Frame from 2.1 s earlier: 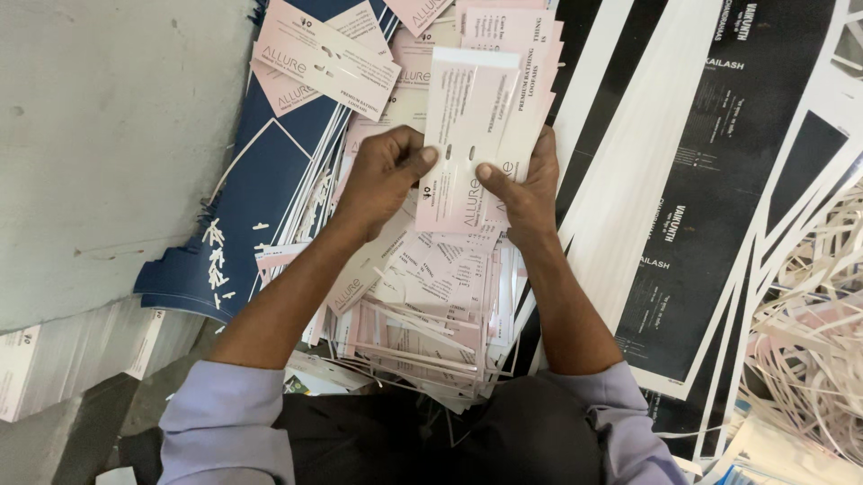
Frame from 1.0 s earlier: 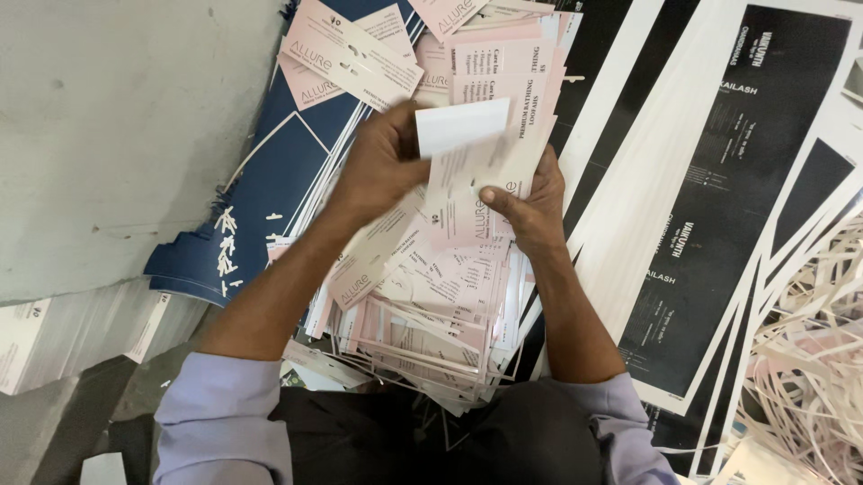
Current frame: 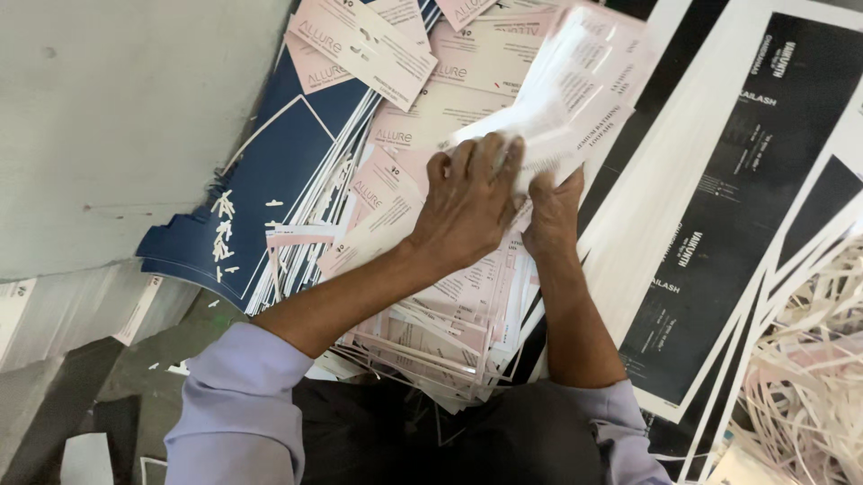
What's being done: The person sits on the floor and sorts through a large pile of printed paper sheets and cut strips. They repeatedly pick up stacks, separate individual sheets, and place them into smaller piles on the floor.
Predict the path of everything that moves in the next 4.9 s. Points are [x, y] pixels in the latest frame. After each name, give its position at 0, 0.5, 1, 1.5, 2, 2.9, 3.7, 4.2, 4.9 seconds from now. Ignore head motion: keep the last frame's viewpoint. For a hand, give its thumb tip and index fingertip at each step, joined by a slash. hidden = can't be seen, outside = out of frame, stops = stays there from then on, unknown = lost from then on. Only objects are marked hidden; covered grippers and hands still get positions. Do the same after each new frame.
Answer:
stack of pink printed cards: [573, 101] [581, 125] [590, 127] [594, 128] [592, 131] [601, 145] [607, 142] [557, 157] [615, 153]
single pink printed card: [519, 135] [517, 161] [523, 162] [522, 163] [521, 161] hidden hidden hidden hidden
bunch of pink Allure cards: [361, 47] [384, 44] [359, 45] [471, 7] outside [513, 56] [465, 122] [464, 129] [467, 137]
left hand: [519, 205]/[514, 141] [361, 91]/[367, 8] [362, 91]/[351, 10] [464, 17]/outside outside [491, 66]/[497, 27] [424, 177]/[444, 91] [427, 172]/[451, 95] [425, 177]/[461, 89]
right hand: [539, 169]/[544, 135] [549, 158]/[548, 135] [560, 162]/[556, 140] [559, 165]/[553, 147] [555, 165]/[548, 151] [575, 163]/[610, 152] [577, 165]/[612, 150] [561, 188]/[553, 151] [619, 172]/[597, 148]

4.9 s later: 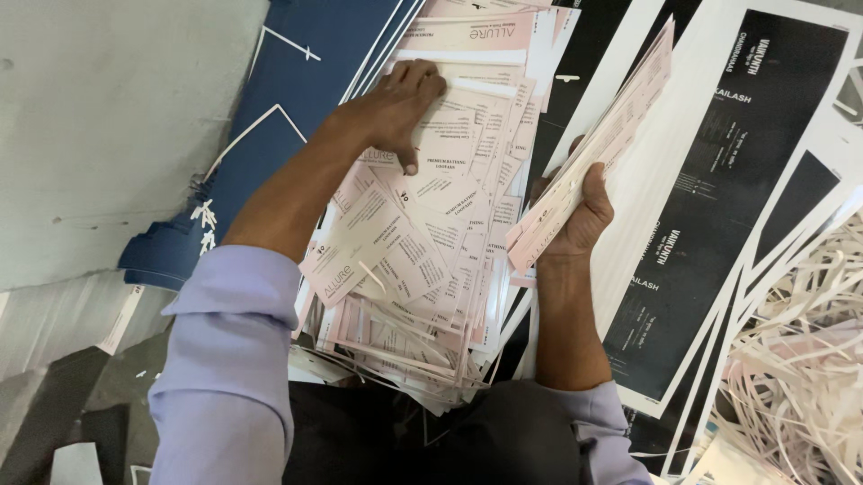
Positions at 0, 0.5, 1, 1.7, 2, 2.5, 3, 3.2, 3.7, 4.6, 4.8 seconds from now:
stack of pink printed cards: [593, 148] [589, 153] [524, 175] [487, 158] [566, 139] [519, 161] [585, 155] [584, 162] [563, 174] [529, 147] [523, 131]
bunch of pink Allure cards: [442, 135] [446, 136] [429, 127] [346, 101] [336, 80] hidden hidden hidden hidden hidden hidden
bunch of pink Allure cards: [378, 242] [378, 242] [378, 242] [378, 242] [378, 242] [378, 242] [378, 242] [397, 247] [393, 239] [408, 124] [472, 183]
left hand: [408, 175]/[441, 86] [412, 174]/[438, 104] [414, 144]/[432, 108] [328, 105]/[314, 87] [323, 71]/[309, 18] [516, 162]/[500, 87] [372, 249]/[425, 164] [368, 256]/[407, 167] [377, 204]/[390, 170] [353, 99]/[347, 76] [428, 141]/[426, 121]
right hand: [598, 167]/[576, 143] [597, 169]/[573, 143] [525, 189]/[511, 153] [495, 171]/[488, 155] [553, 162]/[560, 132] [589, 166]/[544, 134] [586, 163]/[580, 140] [596, 162]/[581, 144] [555, 193]/[538, 150] [515, 167]/[528, 137] [527, 161]/[528, 144]

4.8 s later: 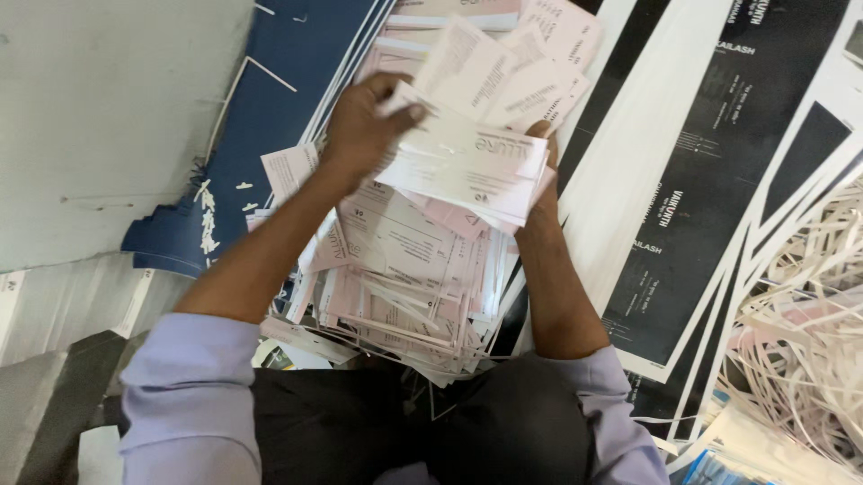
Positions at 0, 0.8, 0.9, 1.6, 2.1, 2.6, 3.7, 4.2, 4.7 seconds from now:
stack of pink printed cards: [519, 94] [526, 91] [528, 94] [528, 121] [479, 141] [497, 164] [485, 145] [473, 142] [481, 130]
bunch of pink Allure cards: [465, 141] [510, 206] [514, 192] [462, 162] hidden hidden hidden hidden hidden
pink card with hang slot: [297, 189] [297, 189] [297, 189] [297, 189] [297, 189] [297, 189] [297, 189] [297, 189] [322, 197]
small pink printed card: hidden hidden hidden hidden hidden hidden [317, 320] [249, 257] hidden
left hand: [422, 107]/[419, 88] [485, 201]/[488, 161] [473, 171]/[471, 146] [474, 176]/[463, 113] [402, 175]/[419, 143] [423, 172]/[443, 143] [336, 322]/[307, 319] [252, 272]/[251, 263] [351, 209]/[311, 178]
right hand: [523, 124]/[526, 109] [519, 131]/[519, 113] [518, 134]/[520, 107] [495, 157]/[524, 110] [505, 188]/[549, 117] [523, 181]/[515, 147] [535, 175]/[577, 138] [518, 170]/[569, 137] [524, 166]/[568, 141]

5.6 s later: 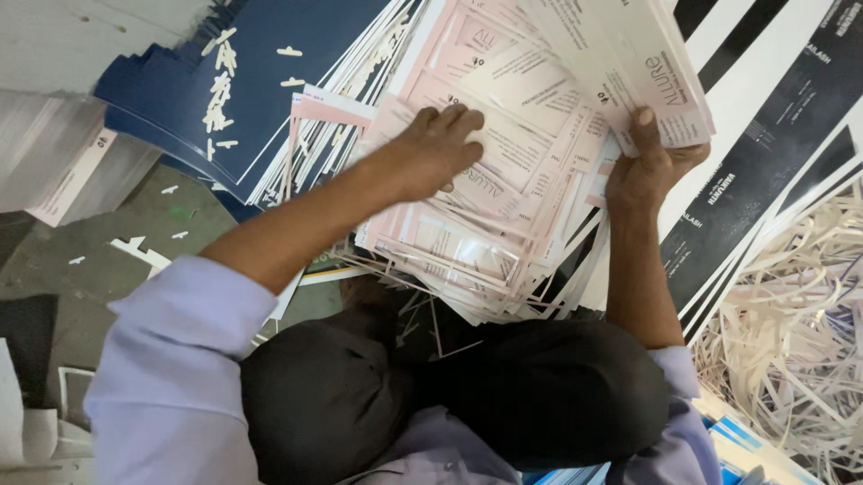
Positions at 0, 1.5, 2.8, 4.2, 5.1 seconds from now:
stack of pink printed cards: [627, 57] [554, 100] [491, 98] [377, 135] [364, 165]
small pink printed card: [168, 300] [168, 300] [168, 300] [142, 302] [287, 171]
left hand: [457, 171]/[469, 145] [565, 121]/[583, 81] [237, 241]/[207, 246] [148, 266]/[92, 292] [262, 202]/[236, 169]
right hand: [644, 113]/[655, 96] [585, 149]/[634, 93] [551, 122]/[548, 102] [422, 146]/[410, 111] [402, 159]/[392, 129]

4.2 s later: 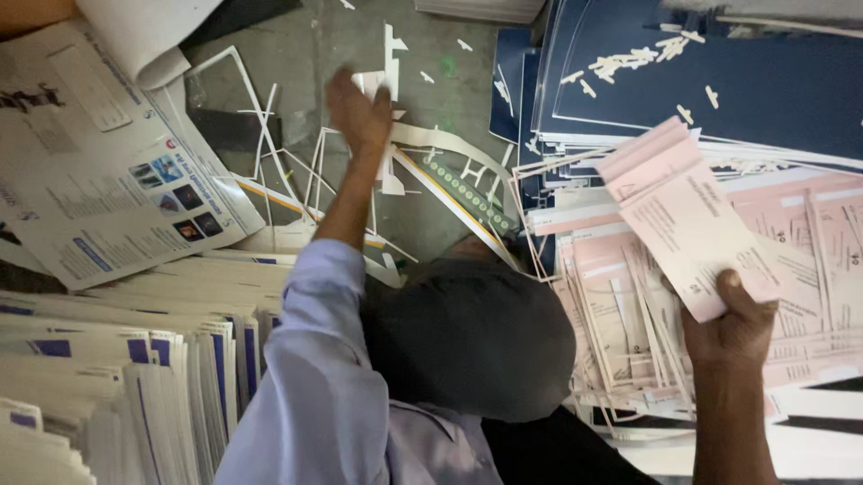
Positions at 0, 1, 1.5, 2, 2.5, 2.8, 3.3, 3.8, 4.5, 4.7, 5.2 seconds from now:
stack of pink printed cards: [685, 222] [696, 245] [723, 282] [751, 279] [757, 285] [779, 280] [778, 296] [748, 257] [718, 262] [723, 258] [771, 270]
small pink printed card: [371, 101] [667, 197] hidden hidden hidden hidden hidden hidden hidden hidden hidden
left hand: [398, 83]/[350, 54] [623, 189]/[652, 157] [698, 274]/[735, 240] [681, 241]/[696, 214] [707, 258]/[720, 232] [716, 250]/[724, 225] [715, 239]/[753, 242] [705, 217]/[715, 173] [723, 220]/[763, 175] [718, 201]/[750, 155] [668, 193]/[698, 133]
right hand: [719, 272]/[725, 237] [694, 261]/[702, 233] [826, 324]/[780, 284] [769, 322]/[799, 316] [762, 303]/[799, 313] [770, 308]/[805, 307] [780, 319]/[827, 326] [741, 310]/[756, 288] [712, 315]/[663, 253] [712, 310]/[660, 250] [741, 312]/[709, 243]

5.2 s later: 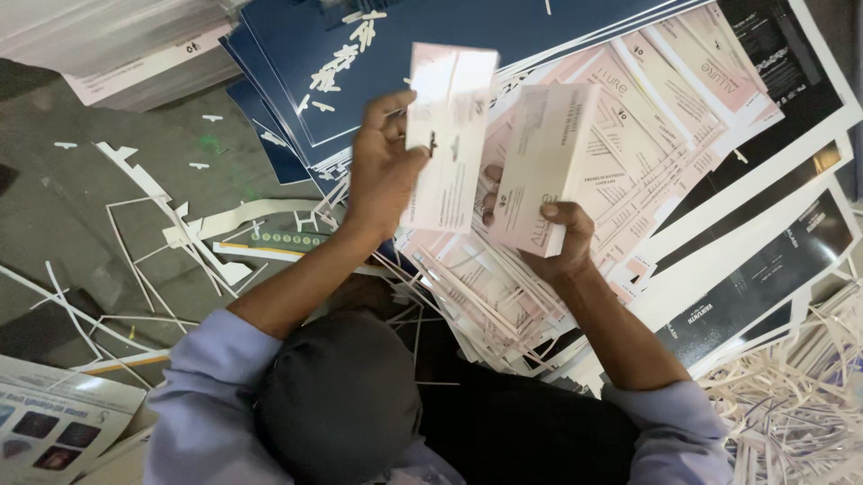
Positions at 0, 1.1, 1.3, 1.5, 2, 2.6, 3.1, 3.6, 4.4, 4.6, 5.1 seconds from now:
stack of pink printed cards: [539, 168] [451, 166] [456, 164] [459, 153] [467, 151] [405, 61] [150, 59] outside hidden hidden hidden
left hand: [432, 150]/[420, 88] [458, 176]/[449, 126] [455, 166]/[447, 121] [486, 174]/[447, 126] [424, 150]/[426, 116] [358, 77]/[338, 47] [78, 106]/[14, 64] outside [11, 37]/outside [155, 125]/[122, 91] [529, 157]/[515, 102]
right hand: [544, 214]/[501, 166] [472, 225]/[495, 161] [508, 202]/[499, 154] [433, 242]/[475, 158] [508, 218]/[485, 153] [447, 82]/[463, 41] [284, 73]/[289, 46] [170, 17]/outside [346, 228]/[334, 187] [542, 236]/[551, 196] [603, 236]/[649, 224]

